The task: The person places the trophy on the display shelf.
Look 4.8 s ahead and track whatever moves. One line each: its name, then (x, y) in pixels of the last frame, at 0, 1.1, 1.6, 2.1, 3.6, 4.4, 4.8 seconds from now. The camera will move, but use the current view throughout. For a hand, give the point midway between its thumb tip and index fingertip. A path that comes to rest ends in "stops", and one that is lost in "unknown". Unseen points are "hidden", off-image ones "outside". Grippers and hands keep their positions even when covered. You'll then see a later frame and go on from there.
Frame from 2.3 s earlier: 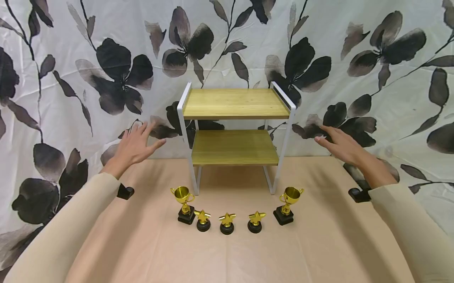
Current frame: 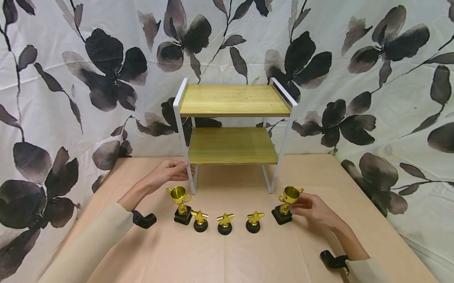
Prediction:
gold cup trophy with square black base: (287, 205) (288, 201) (291, 186) (291, 168) (283, 111) (287, 84) (285, 79)
right hand: (294, 204) (292, 199) (295, 183) (295, 168) (288, 112) (292, 85) (289, 80)

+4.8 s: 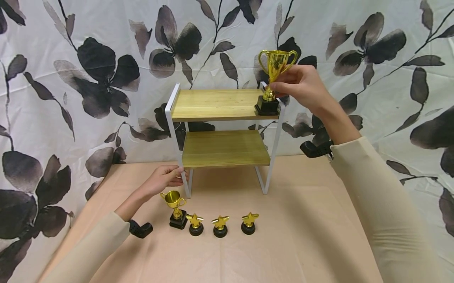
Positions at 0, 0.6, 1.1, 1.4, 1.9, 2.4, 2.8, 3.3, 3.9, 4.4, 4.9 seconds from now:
right hand: (276, 83) (270, 85) (268, 84) (269, 83) (269, 84) (270, 84) (281, 83) (296, 106) (282, 151) (267, 182) (261, 204)

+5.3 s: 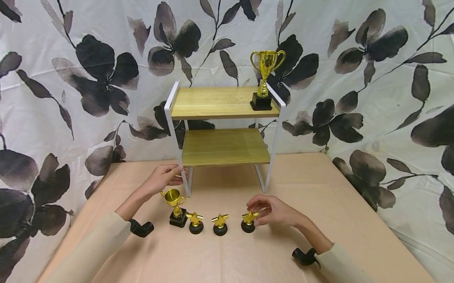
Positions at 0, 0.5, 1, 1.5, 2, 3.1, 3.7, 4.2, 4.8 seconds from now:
small gold star trophy: (248, 222) (249, 222) (249, 221) (251, 215) (253, 202) (252, 156) (249, 147) stops
right hand: (256, 215) (254, 222) (254, 221) (257, 215) (259, 202) (259, 154) (254, 143) stops

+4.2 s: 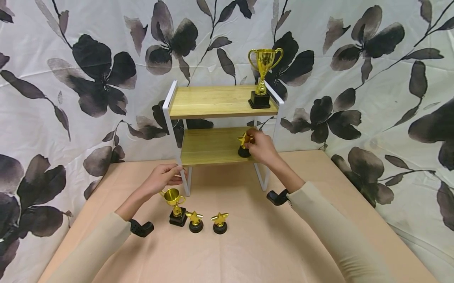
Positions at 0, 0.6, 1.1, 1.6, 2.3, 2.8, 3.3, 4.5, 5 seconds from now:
small gold star trophy: (220, 223) (220, 223) (220, 223) (220, 223) (220, 223) (220, 223) (219, 223) (221, 210) (224, 187)
right hand: (250, 141) (249, 140) (251, 137) (251, 154) (227, 208) (224, 215) (224, 219) (226, 206) (232, 181)

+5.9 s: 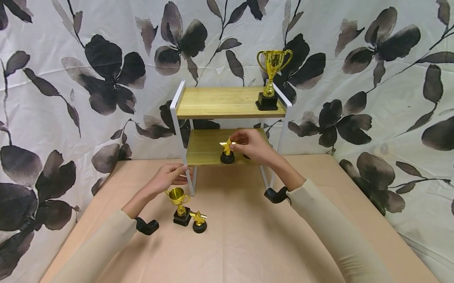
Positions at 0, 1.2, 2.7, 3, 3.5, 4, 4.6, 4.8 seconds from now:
right hand: (235, 144) (234, 141) (240, 178) (234, 194) (220, 210) (211, 216) (206, 220) (206, 220)

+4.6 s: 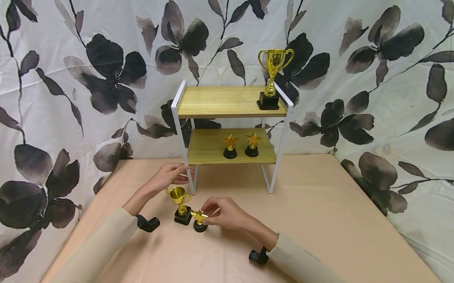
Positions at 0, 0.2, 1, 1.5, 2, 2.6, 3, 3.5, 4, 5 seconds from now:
small gold star trophy: (200, 221) (200, 221) (200, 220) (201, 215) (206, 198) (209, 164) (205, 154) (204, 151) stops
right hand: (206, 219) (206, 220) (206, 219) (207, 212) (212, 194) (217, 160) (212, 150) (209, 144) (207, 141) (217, 166)

